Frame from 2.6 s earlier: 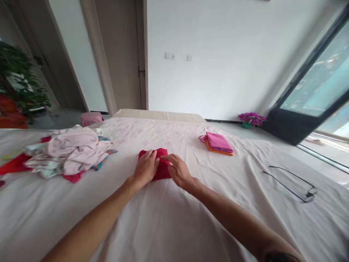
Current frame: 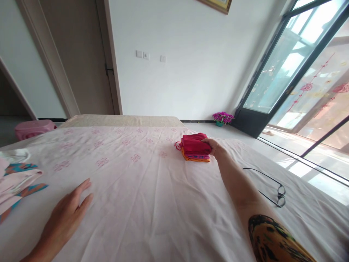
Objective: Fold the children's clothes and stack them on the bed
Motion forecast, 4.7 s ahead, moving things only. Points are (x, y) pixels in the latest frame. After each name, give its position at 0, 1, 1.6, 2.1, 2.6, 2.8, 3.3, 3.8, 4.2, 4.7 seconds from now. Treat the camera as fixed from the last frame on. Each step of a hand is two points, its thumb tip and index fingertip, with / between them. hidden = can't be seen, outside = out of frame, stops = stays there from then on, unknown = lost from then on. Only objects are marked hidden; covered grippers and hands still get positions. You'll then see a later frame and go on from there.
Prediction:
light pink printed T-shirt: (13, 180) (13, 180) (13, 180) (13, 180) outside outside (124, 180) stops
left hand: (90, 194)/(90, 182) (91, 195)/(91, 182) (89, 195)/(94, 180) (19, 187)/(16, 172) unknown
right hand: (201, 142)/(198, 141) (198, 138)/(200, 137) (182, 142)/(182, 138) (149, 184)/(149, 172) (149, 184)/(149, 173) (149, 184)/(149, 174) (159, 173)/(155, 167) (151, 180)/(148, 180) (153, 183)/(148, 179) (153, 184)/(147, 179)

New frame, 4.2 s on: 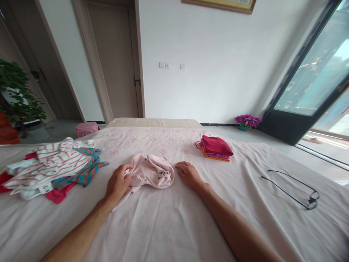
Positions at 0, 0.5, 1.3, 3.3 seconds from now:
light pink printed T-shirt: (151, 172) (150, 171) (150, 172) (158, 164)
left hand: (127, 174)/(132, 168) (123, 177)/(131, 171) (126, 175)/(132, 172) (126, 164)/(128, 161)
right hand: (179, 171)/(175, 168) (179, 171)/(174, 168) (179, 172)/(174, 168) (198, 147)/(197, 148)

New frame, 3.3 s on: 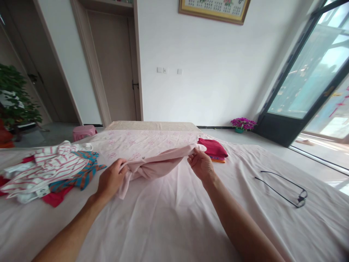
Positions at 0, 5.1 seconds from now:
light pink printed T-shirt: (155, 166) (149, 160)
left hand: (124, 166)/(126, 163) (109, 181)/(111, 179)
right hand: (193, 149)/(192, 150) (191, 170)/(183, 167)

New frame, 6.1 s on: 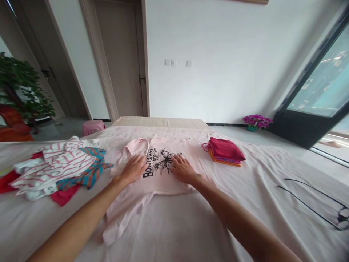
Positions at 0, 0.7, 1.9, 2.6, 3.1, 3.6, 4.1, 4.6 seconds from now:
light pink printed T-shirt: (158, 170) (158, 168) (157, 169) (154, 159) (160, 159) (156, 179) (158, 175) (158, 172)
left hand: (146, 164)/(146, 157) (118, 172)/(120, 163) (109, 195)/(118, 190) (122, 163)/(119, 168) (120, 167)/(120, 170) unknown
right hand: (172, 167)/(173, 157) (195, 166)/(198, 159) (146, 208)/(138, 205) (158, 148)/(159, 151) (208, 178)/(202, 179) (208, 186)/(201, 187) (203, 177)/(200, 178) (190, 172)/(186, 166)

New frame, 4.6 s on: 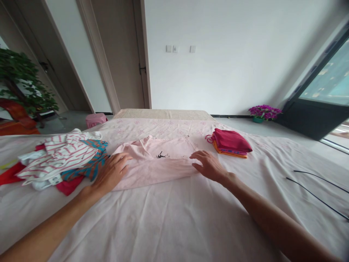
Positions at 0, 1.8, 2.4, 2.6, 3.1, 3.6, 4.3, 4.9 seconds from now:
light pink printed T-shirt: (161, 164) (162, 162) (160, 161) (161, 161) (161, 161) (160, 158) (160, 180) (160, 180)
left hand: (127, 165)/(131, 159) (131, 152)/(132, 150) (136, 179)/(147, 168) (143, 178)/(153, 173) (119, 190)/(134, 177) unknown
right hand: (194, 164)/(189, 158) (190, 164)/(188, 153) (190, 164)/(188, 153) (190, 164)/(188, 154) (191, 164)/(189, 155) (208, 172)/(198, 173) (184, 161)/(177, 158) (173, 157)/(170, 150)

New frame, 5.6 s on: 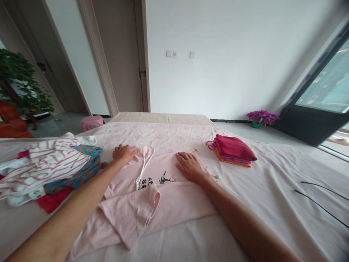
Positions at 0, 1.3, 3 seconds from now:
left hand: (136, 150)/(130, 150) (125, 157)/(121, 149) unknown
right hand: (177, 163)/(176, 155) (182, 161)/(182, 154) (186, 155)/(180, 151)

